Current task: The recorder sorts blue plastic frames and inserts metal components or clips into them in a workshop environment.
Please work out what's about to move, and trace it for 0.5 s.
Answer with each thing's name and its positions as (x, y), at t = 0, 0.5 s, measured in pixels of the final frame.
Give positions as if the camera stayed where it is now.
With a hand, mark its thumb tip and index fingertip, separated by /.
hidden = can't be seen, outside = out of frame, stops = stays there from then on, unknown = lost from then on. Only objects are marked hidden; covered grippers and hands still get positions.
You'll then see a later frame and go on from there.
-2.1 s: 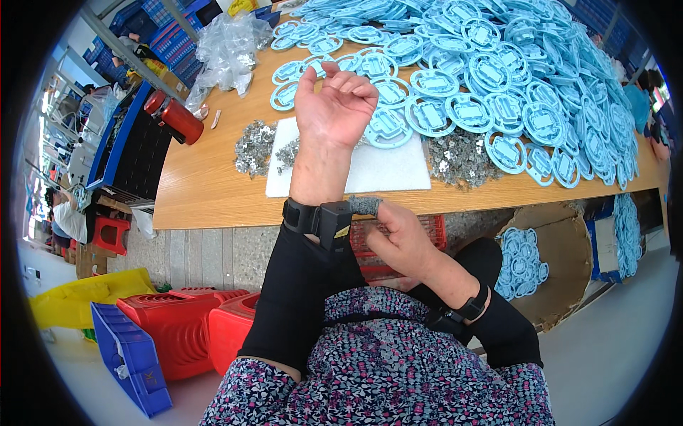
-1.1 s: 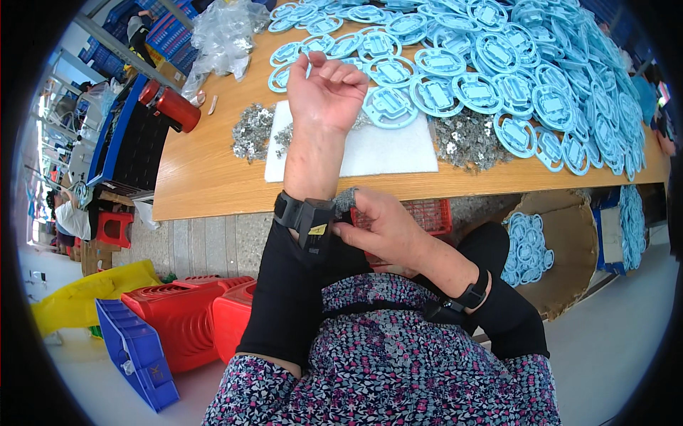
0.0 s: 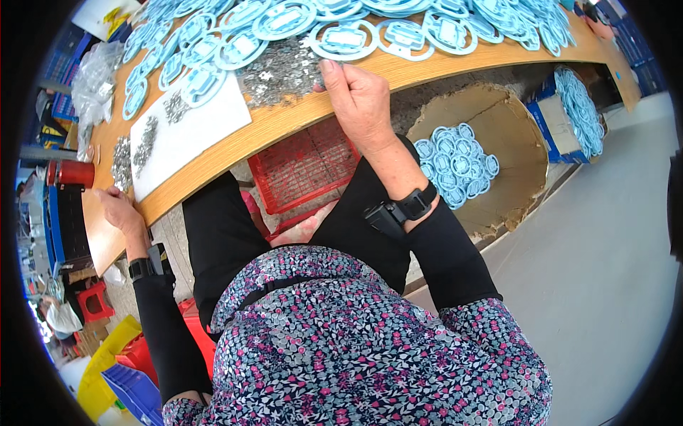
right hand: (322, 68)/(322, 88) (344, 59)/(333, 83)

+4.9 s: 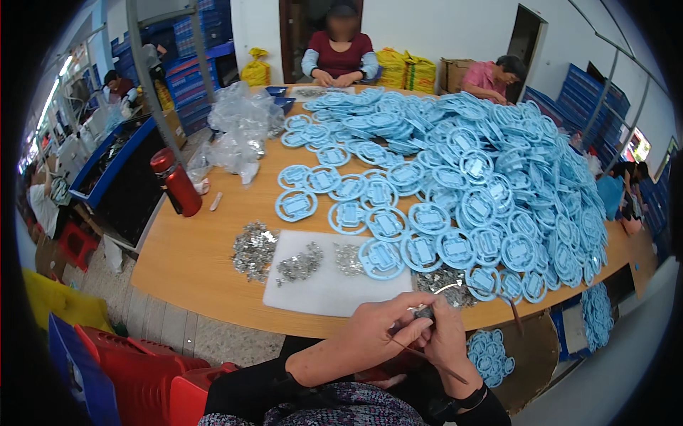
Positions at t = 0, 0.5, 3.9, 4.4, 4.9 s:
wire-rimmed eyeglasses: (438, 298) (440, 299) (461, 295) (459, 300) (445, 306)
left hand: (423, 324)/(431, 299) (421, 306)/(430, 291) unknown
right hand: (438, 296)/(422, 322) (459, 291)/(441, 306) (472, 288)/(454, 296) (474, 286)/(450, 297) (464, 291)/(453, 307)

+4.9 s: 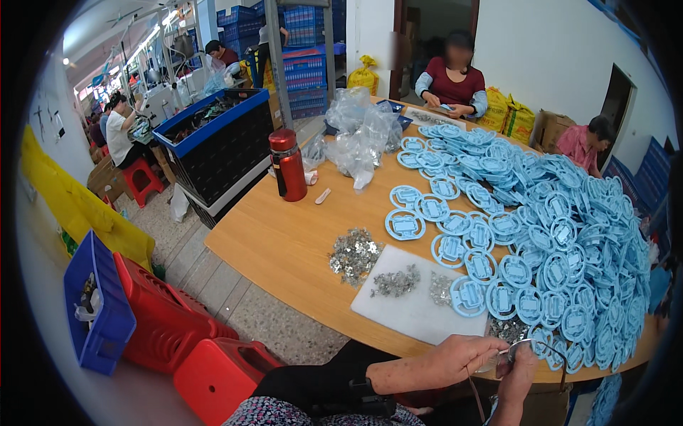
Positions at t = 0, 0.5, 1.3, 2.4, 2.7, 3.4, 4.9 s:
wire-rimmed eyeglasses: (510, 351) (512, 351) (497, 373) (493, 366) (506, 391) (489, 402) (551, 389)
left hand: (490, 353)/(505, 339) (495, 363)/(503, 352) (461, 362)/(484, 327) (454, 259)/(471, 247) (466, 395)/(481, 393) (457, 411)/(456, 412) outside
right hand: (526, 343)/(511, 355) (529, 342)/(532, 333) (538, 356)/(536, 349) (535, 353)/(532, 346) (546, 361)/(544, 354) (536, 389)/(536, 378) (605, 398)/(587, 390)

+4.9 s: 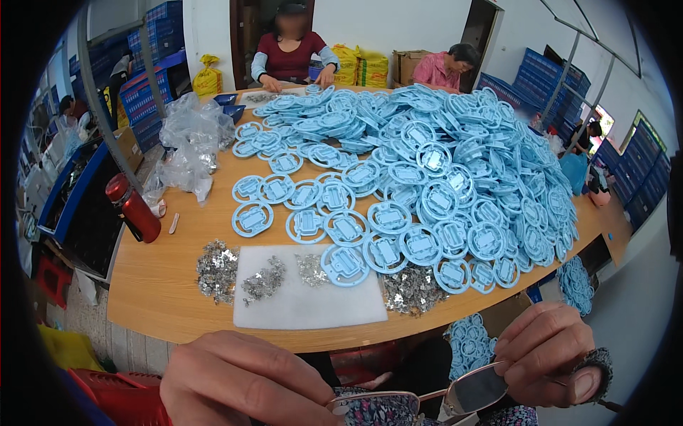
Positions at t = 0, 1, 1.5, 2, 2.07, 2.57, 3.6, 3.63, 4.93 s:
round blue plastic frame: (452, 275) (452, 275) (452, 275) (452, 275) (452, 275) (447, 275) (436, 242) (438, 241) hidden
round blue plastic frame: (347, 228) (347, 228) (347, 228) (347, 228) (347, 228) (394, 216) (362, 175) (365, 175) hidden
open brown cardboard box: (491, 332) (491, 332) (491, 332) (491, 332) (491, 332) (491, 332) (491, 332) (491, 332) (495, 346)
left hand: outside outside (299, 360)/(314, 337) (322, 255)/(321, 236) (327, 259)/(326, 240) (377, 272)/(405, 240) (348, 221)/(366, 201) (349, 223)/(367, 201) (457, 244)/(469, 232)
right hand: (548, 379)/(510, 368) (557, 406)/(564, 390) (560, 406)/(568, 390) (447, 294)/(444, 296) (436, 295)/(438, 294) (462, 298)/(462, 288) (428, 232)/(436, 237) (427, 230)/(434, 232) (441, 397)/(453, 383)

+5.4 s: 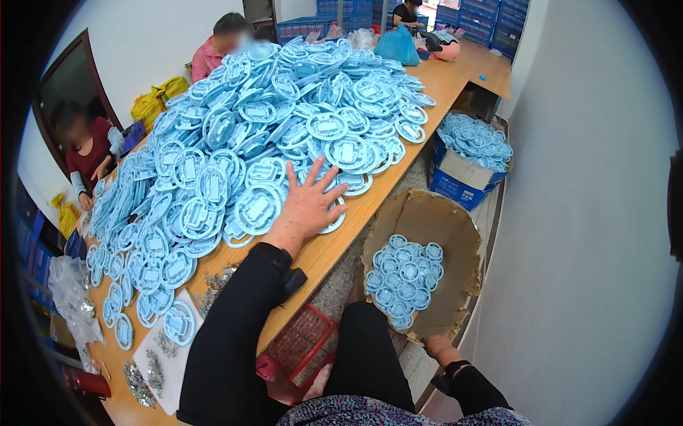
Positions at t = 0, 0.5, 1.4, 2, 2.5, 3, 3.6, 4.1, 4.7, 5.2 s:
round blue plastic frame: (179, 323) (179, 323) (179, 323) (179, 323) (179, 323) (179, 323) (179, 323) (179, 323) (186, 319) (191, 340)
left hand: (343, 207)/(346, 187) (317, 201)/(319, 180) (301, 210)/(308, 190) (208, 204)/(215, 189) (175, 323)/(168, 312) (150, 302)/(154, 291) (161, 338)/(158, 325) (162, 286)/(163, 275) (195, 328)/(172, 300) (200, 354)/(161, 321)
right hand: (427, 344)/(427, 343) (435, 327)/(438, 323) (350, 152)/(368, 151) (381, 206)/(378, 193) (261, 293)/(253, 285) (186, 270)/(187, 268) (260, 254)/(240, 238) (212, 236)/(201, 219) (229, 237)/(224, 221) (222, 328)/(218, 317)

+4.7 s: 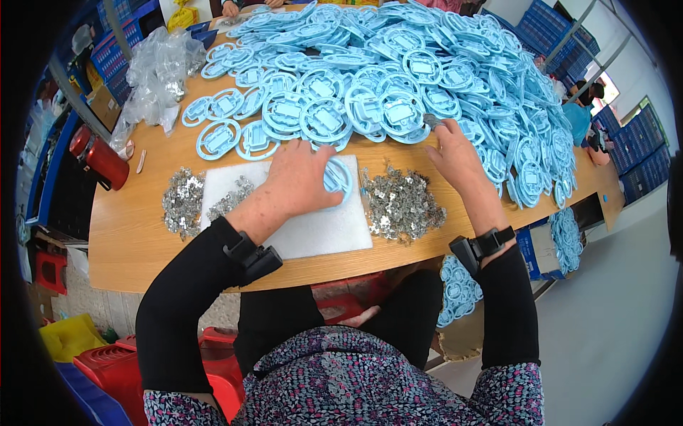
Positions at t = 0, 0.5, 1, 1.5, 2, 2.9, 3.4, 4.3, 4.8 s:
red metal thermos: (100, 159) (100, 159) (100, 159) (100, 159) (100, 159) (100, 159) (100, 159) (102, 157) (82, 208)
round blue plastic frame: (329, 182) (352, 211) (344, 270) (306, 262) (305, 261) (303, 264) (307, 241) stops
left hand: (334, 198)/(328, 154) (352, 230)/(335, 168) (317, 253)/(328, 246) (283, 240)/(295, 238) (281, 240)/(293, 238) (280, 243)/(293, 239) (280, 220)/(275, 204) (111, 144)/(87, 154) (99, 202)/(75, 189)
right hand: (432, 152)/(438, 138) (406, 225)/(397, 210) (375, 246)/(372, 238) (371, 199)/(378, 195) (373, 196)/(384, 180) (381, 194)/(395, 178) (359, 219)/(373, 215) (444, 192)/(442, 177) (443, 152)/(433, 133)

